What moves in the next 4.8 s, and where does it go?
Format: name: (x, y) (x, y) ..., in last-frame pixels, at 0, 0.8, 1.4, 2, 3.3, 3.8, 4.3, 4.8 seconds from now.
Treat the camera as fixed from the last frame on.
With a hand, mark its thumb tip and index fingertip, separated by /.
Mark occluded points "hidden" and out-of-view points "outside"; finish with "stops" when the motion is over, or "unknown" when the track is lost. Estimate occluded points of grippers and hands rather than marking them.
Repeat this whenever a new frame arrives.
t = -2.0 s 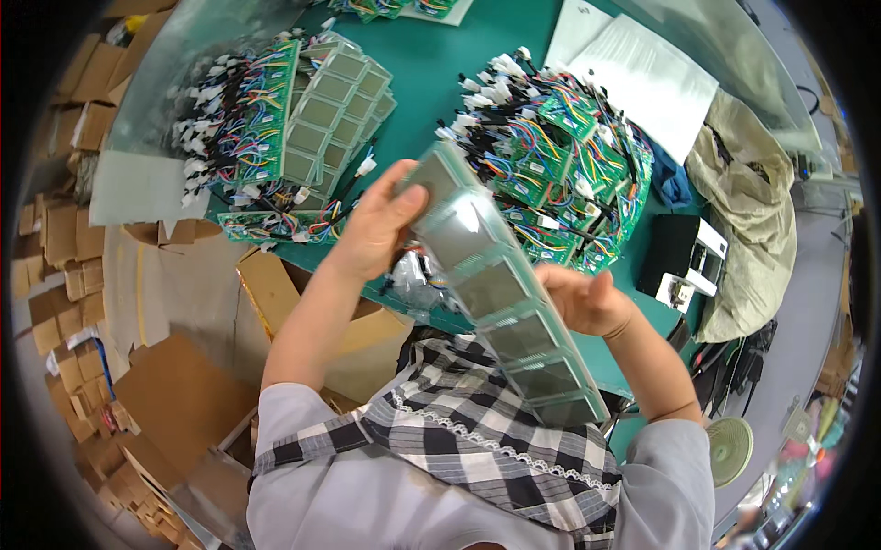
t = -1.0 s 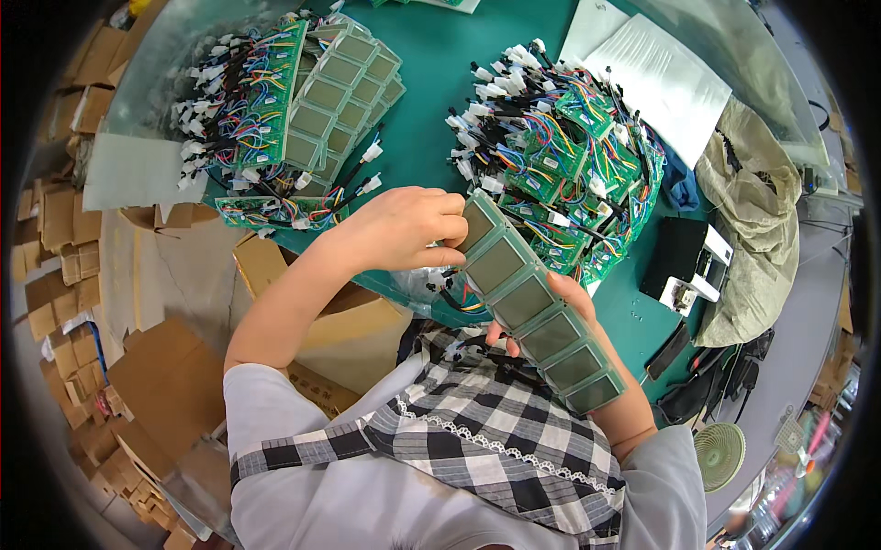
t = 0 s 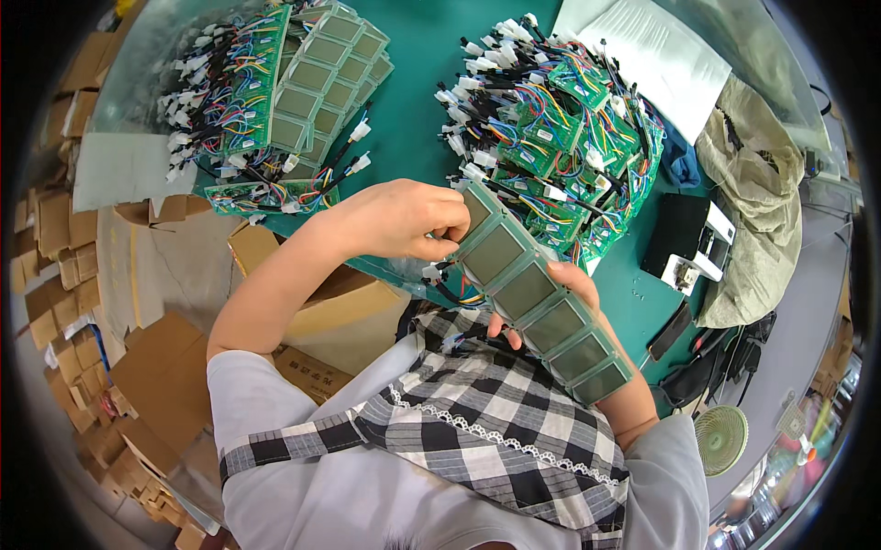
green circuit board strip with LCD screens and wires: (537, 296) (538, 298) (539, 303) (538, 306) (536, 302) (524, 292) stops
left hand: (447, 246)/(446, 236) (449, 243)/(446, 238) (455, 263)/(445, 240) (445, 253)/(441, 245) (416, 210)/(414, 204) (473, 271)/(467, 251) (466, 272)/(459, 254) (460, 267)/(456, 256)
right hand: (554, 260)/(485, 271) (555, 262)/(489, 272) (554, 268)/(489, 280) (555, 270)/(487, 280) (551, 263)/(494, 265) (533, 246)/(484, 244) (528, 247)/(483, 243) (525, 249)/(478, 247)

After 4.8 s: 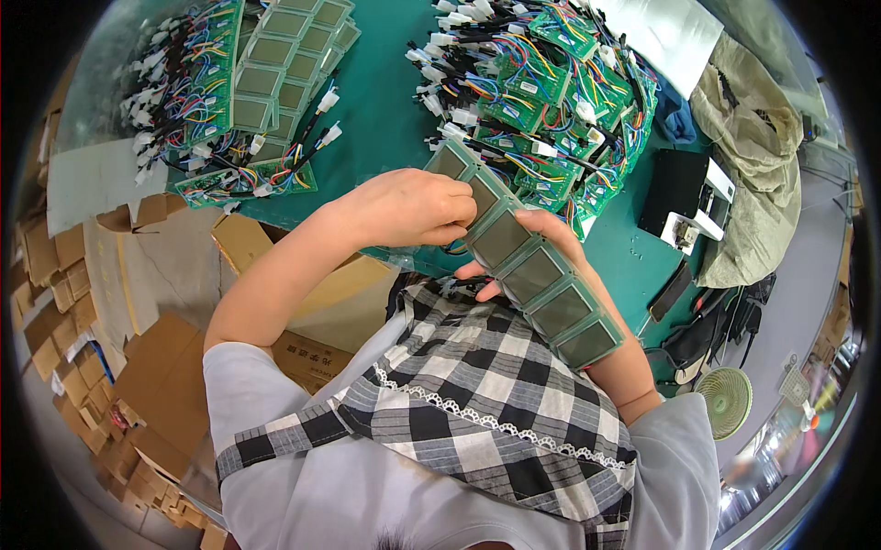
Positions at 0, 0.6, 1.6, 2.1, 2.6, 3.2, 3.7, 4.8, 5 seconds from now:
green circuit board strip with LCD screens and wires: (520, 256) (523, 259) (521, 259) (517, 254) (525, 231) (511, 234) (516, 225) (505, 219) (507, 223)
left hand: (456, 231)/(450, 220) (460, 233)/(452, 221) (457, 243)/(448, 217) (451, 238)/(438, 215) (408, 225)/(400, 215) (482, 250)/(475, 228) (399, 215)/(397, 211) (491, 257)/(484, 247) (493, 263)/(486, 251)
right hand: (524, 209)/(474, 209) (530, 213)/(478, 216) (527, 212)/(475, 218) (516, 204)/(469, 213) (537, 180)/(491, 182) (514, 189)/(472, 194) (520, 171)/(476, 170) unknown

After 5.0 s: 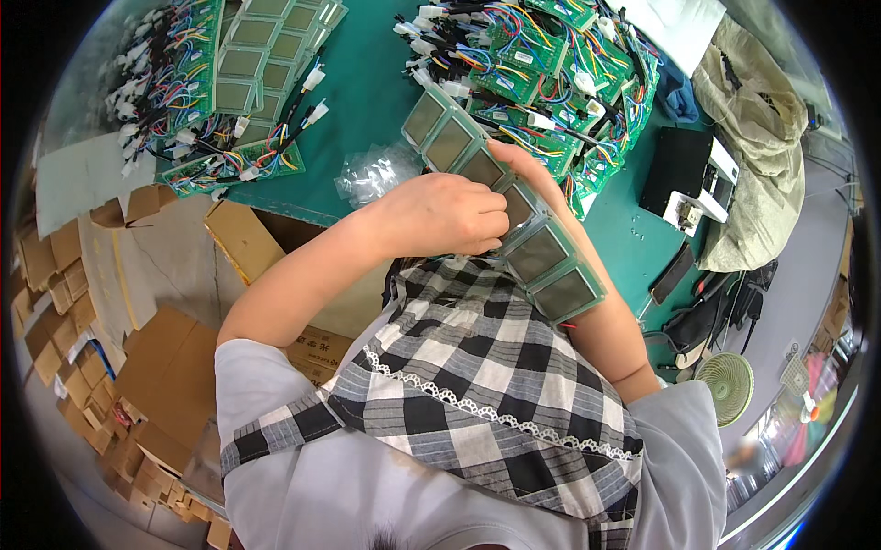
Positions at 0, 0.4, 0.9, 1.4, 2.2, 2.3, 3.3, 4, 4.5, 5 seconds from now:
green circuit board strip with LCD screens and wires: (502, 198) (504, 196) (506, 193) (500, 196) (506, 197) (506, 197) (505, 161) (499, 153) (508, 155) (500, 156)
left hand: (489, 242)/(481, 228) (489, 240)/(479, 228) (501, 257)/(491, 227) (488, 238)/(481, 224) (492, 237)/(484, 223) (492, 237)/(483, 222) (454, 234)/(441, 213) (511, 238)/(506, 225) (520, 230)/(514, 222) (523, 257)/(518, 228)
right hand: (513, 166)/(475, 139) (501, 145)/(463, 141) (486, 215)/(495, 138) (501, 181)/(481, 140) (507, 170)/(469, 142) (502, 173)/(465, 146) (524, 109)/(470, 105) (509, 113)/(476, 98) (519, 116)/(494, 97) (517, 137)/(496, 105)

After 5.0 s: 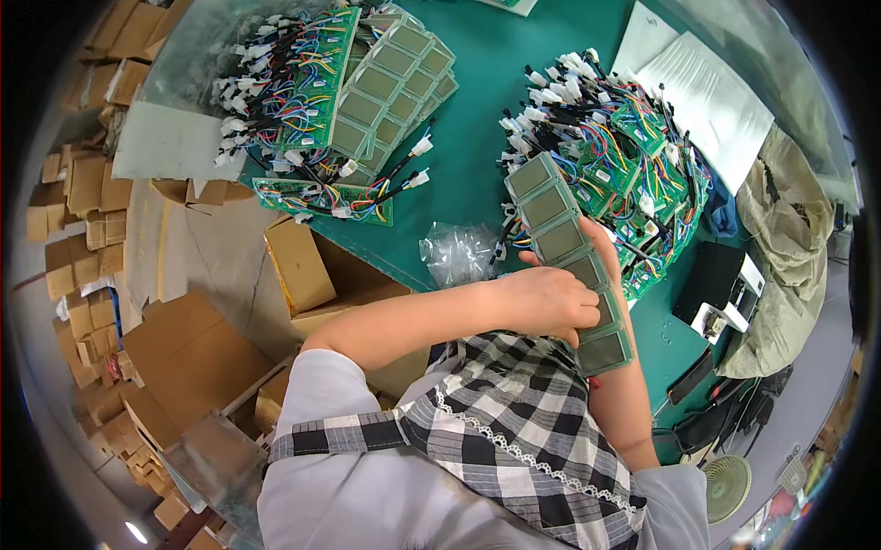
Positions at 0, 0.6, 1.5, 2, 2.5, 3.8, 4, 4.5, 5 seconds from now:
green circuit board strip with LCD screens and wires: (571, 258) (576, 262) (564, 243) (562, 247) (534, 317) (603, 250) (601, 254) (598, 246) (613, 245)
left hand: (570, 346)/(573, 321) (567, 347)/(575, 321) (566, 366)/(577, 343) (563, 359)/(569, 341) (497, 287)/(497, 271) (613, 219)/(612, 212) (623, 199)/(608, 195) (587, 186)/(600, 205) (597, 213)/(603, 228)
right hand: (589, 247)/(576, 214) (584, 257)/(586, 215) (577, 197)/(533, 190) (577, 204)/(535, 195) (568, 377)/(497, 282) (680, 161)/(698, 145) (654, 193)/(663, 158) (645, 207)/(641, 186) (633, 210)/(643, 183)

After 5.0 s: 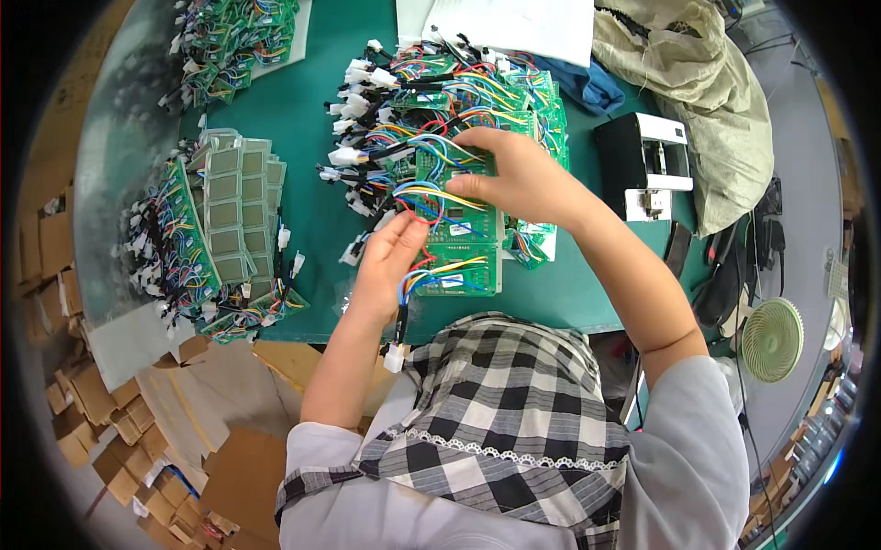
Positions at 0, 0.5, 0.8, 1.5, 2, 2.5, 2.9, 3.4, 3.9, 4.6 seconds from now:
green circuit board strip with LCD screens and wires: (457, 227) (470, 240) (468, 218) hidden hidden hidden hidden hidden hidden hidden
green circuit board strip with LCD screens and wires: (183, 231) (183, 231) (183, 231) (183, 231) (197, 220) (183, 275) (300, 247) (341, 314) (444, 299) (452, 301)
left hand: (418, 213)/(443, 216) (444, 237)/(453, 259) (445, 223)/(459, 247) (224, 223)/(191, 219) (212, 224)/(172, 220) (153, 329)/(202, 227) (296, 296)/(330, 216) (255, 289)/(315, 244) (390, 275)/(354, 236) (389, 278)/(370, 272)
right hand: (453, 183)/(455, 146) (487, 142)/(499, 99) (474, 198)/(473, 168) (474, 159)/(478, 113) (489, 192)/(493, 149) (461, 204)/(452, 175) (442, 166)/(442, 130) (446, 306)/(397, 281) (467, 249)/(404, 282) (458, 245)/(412, 269)

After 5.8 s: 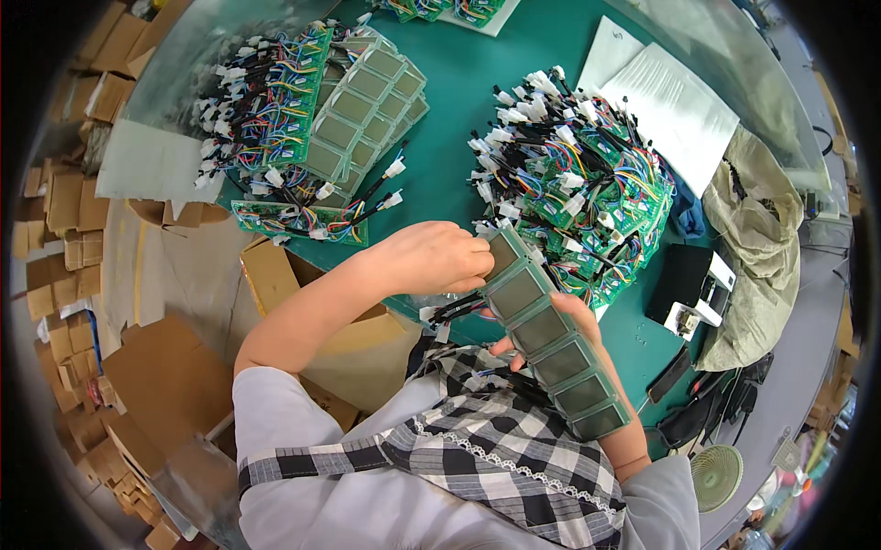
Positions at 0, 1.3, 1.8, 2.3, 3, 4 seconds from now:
left hand: (476, 284)/(468, 273) (481, 286)/(472, 267) (479, 289)/(468, 272) (462, 291)/(457, 281) (464, 298)/(454, 268) (479, 288)/(473, 277)
right hand: (558, 290)/(502, 293) (562, 289)/(510, 290) (557, 289)/(506, 293) (533, 294)/(486, 302) (559, 299)/(509, 298) (560, 297)/(513, 292)

